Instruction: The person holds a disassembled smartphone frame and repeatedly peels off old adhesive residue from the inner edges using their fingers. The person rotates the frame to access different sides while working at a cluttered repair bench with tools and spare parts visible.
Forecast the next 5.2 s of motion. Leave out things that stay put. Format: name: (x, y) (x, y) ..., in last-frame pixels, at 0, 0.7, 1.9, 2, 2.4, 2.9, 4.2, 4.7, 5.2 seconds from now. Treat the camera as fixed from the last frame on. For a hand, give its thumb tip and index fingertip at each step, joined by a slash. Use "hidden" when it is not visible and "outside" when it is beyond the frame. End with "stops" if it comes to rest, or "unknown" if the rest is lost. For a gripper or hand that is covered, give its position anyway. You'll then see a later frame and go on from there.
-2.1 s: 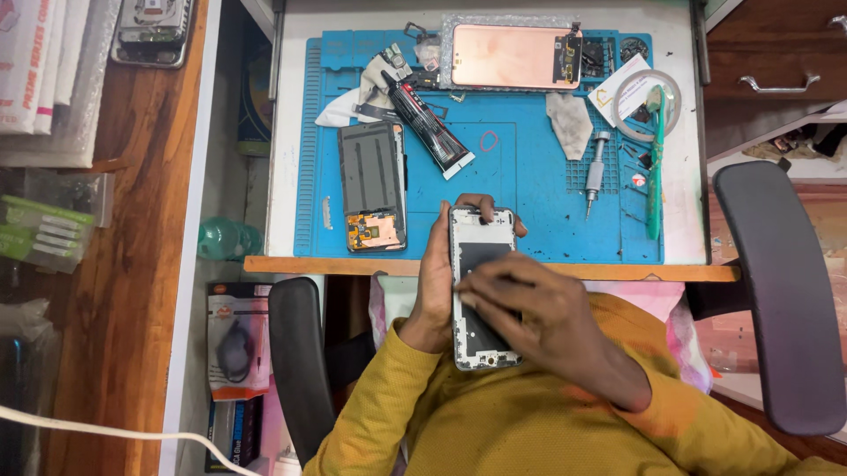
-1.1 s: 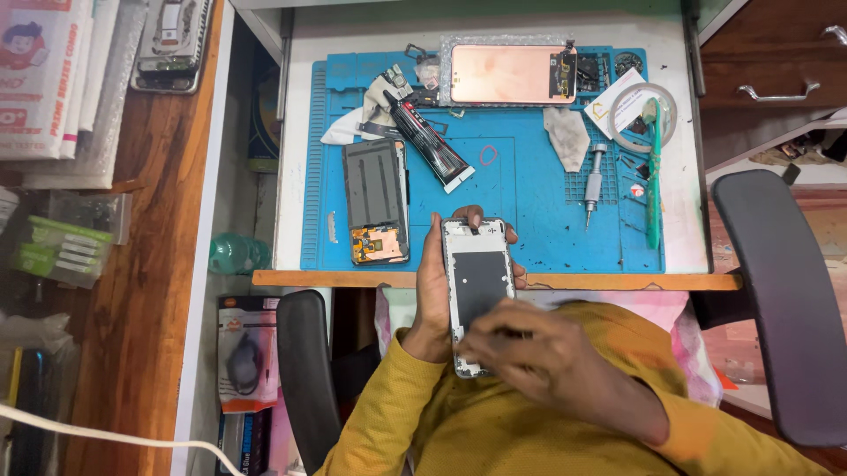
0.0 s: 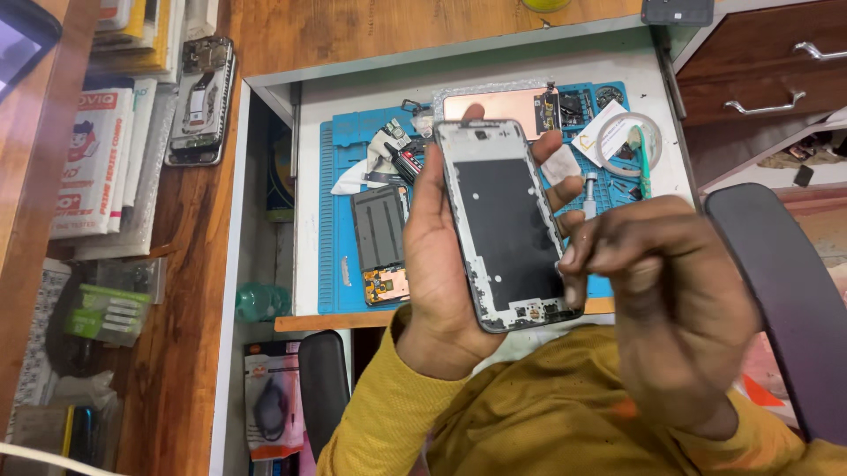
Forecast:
disassembled smartphone frame: (507, 225) (487, 234) (497, 266) (505, 270) (514, 286) (508, 289) (497, 280) (519, 288) (532, 298)
small black scraper pick: hidden hidden (485, 235) (485, 232) (476, 263) (466, 264) (464, 321) (480, 216) (506, 181)
left hand: (430, 152)/(487, 102) (402, 148)/(473, 101) (408, 187)/(490, 137) (422, 187)/(512, 172) (435, 194)/(519, 200) (429, 196)/(511, 158) (419, 179)/(500, 166) (446, 192)/(525, 172) (466, 196)/(552, 164)
right hand: (630, 254)/(605, 247) (659, 209)/(666, 200) (508, 258)/(511, 215) (509, 251)/(509, 207) (497, 281)/(504, 237) (492, 276)/(487, 239) (486, 322)/(473, 282) (502, 219)/(501, 185) (518, 193)/(526, 155)

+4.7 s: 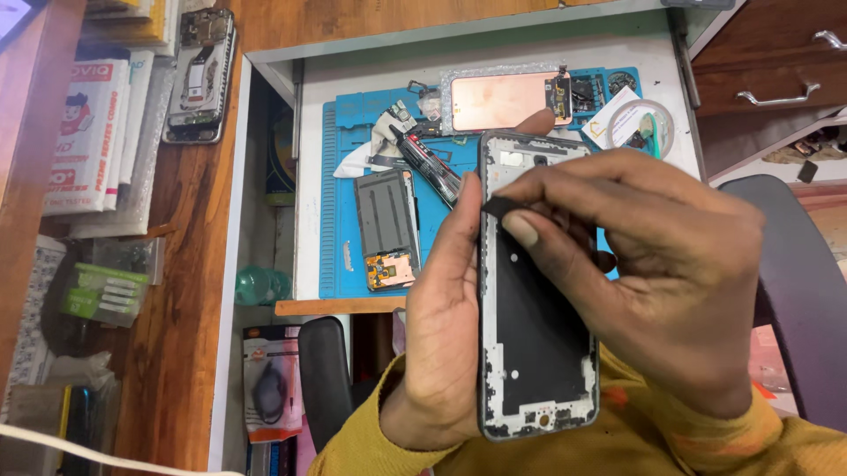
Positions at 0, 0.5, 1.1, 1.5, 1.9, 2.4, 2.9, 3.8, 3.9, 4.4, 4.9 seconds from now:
disassembled smartphone frame: (537, 284) (551, 295) (546, 294) (550, 293) (547, 294) (491, 257) (477, 246) (491, 251) (492, 251) (495, 251) (505, 256)
small black scraper pick: (498, 208) (527, 171) (536, 161) (539, 147) (534, 151) hidden hidden hidden hidden hidden hidden
left hand: (461, 182)/(547, 161) (481, 186)/(575, 154) (481, 191)/(565, 163) (486, 195)/(568, 176) (487, 186)/(560, 177) (415, 165)/(489, 128) (396, 158)/(464, 126) (409, 168)/(475, 127) (409, 167)/(477, 125) (415, 171)/(481, 128) (448, 168)/(501, 142)
right hand: (522, 211)/(521, 175) (539, 184)/(550, 143) (553, 170)/(561, 133) (553, 156)/(570, 121) (543, 163)/(555, 122) (467, 316)/(466, 294) (475, 376)/(455, 341) (493, 363)/(483, 343) (490, 370)/(497, 358) (513, 357)/(486, 342) (551, 270)/(530, 250)

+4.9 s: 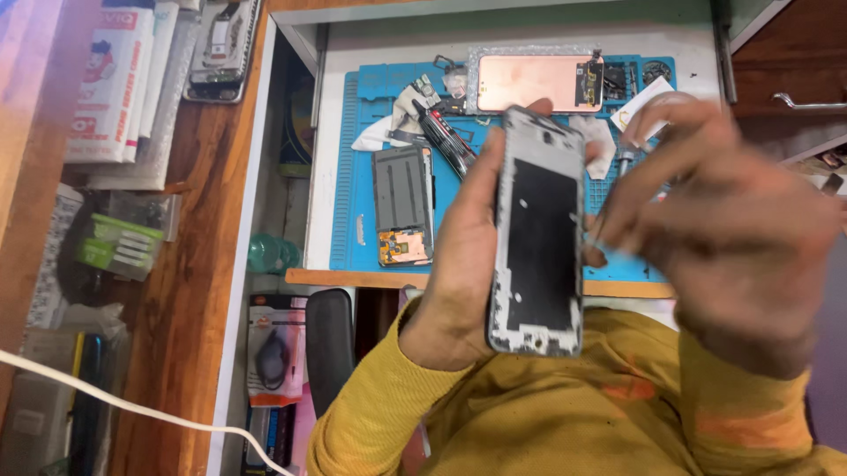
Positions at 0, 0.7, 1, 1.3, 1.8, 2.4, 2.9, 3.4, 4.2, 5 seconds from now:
disassembled smartphone frame: (539, 233) (610, 176) (552, 236) (576, 274) (565, 305) (532, 302) (535, 305) (546, 312) stops
small black scraper pick: hidden (715, 110) (651, 164) (616, 190) (548, 242) (523, 238) (512, 248) (530, 246) hidden hidden
left hand: (489, 134)/(547, 111) (677, 296)/(499, 131) (643, 277)/(464, 180) (658, 348)/(517, 186) (601, 382)/(531, 187) (449, 329)/(493, 216) (499, 284)/(499, 201) (513, 285)/(513, 222) (510, 291)/(519, 231) (512, 291)/(522, 226)
right hand: (590, 251)/(570, 228) (718, 134)/(722, 108) (659, 178)/(660, 149) (674, 207)/(672, 184) (562, 259)/(589, 217) (531, 247)/(562, 220) (517, 255)/(536, 220) (539, 248)/(557, 215) (530, 267)/(545, 238) (531, 267)/(542, 238)

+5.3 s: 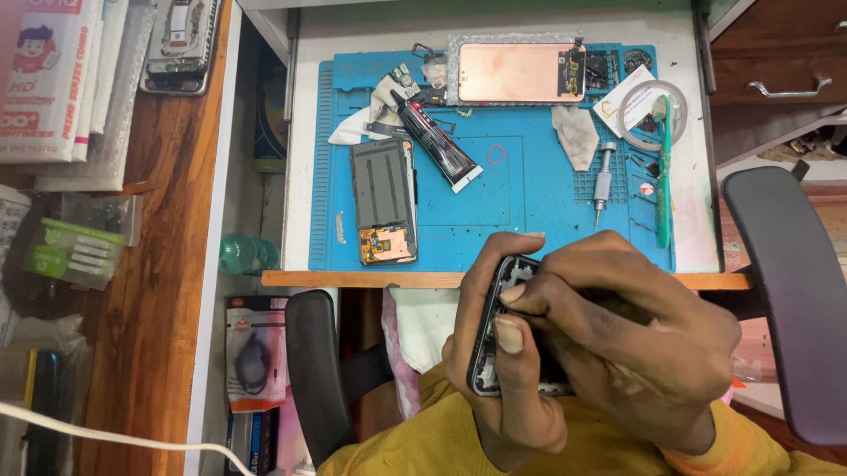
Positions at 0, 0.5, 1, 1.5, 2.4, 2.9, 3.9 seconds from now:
left hand: (499, 316)/(518, 243) (491, 319)/(513, 245) (490, 322)/(519, 240) (480, 352)/(520, 237) (486, 334)/(524, 239) (488, 348)/(529, 252) (498, 316)/(532, 253)
right hand: (518, 297)/(526, 274) (514, 299)/(525, 273) (527, 280)/(538, 257) (520, 290)/(538, 257) (536, 281)/(552, 248) (520, 313)/(549, 285) (529, 303)/(540, 278)

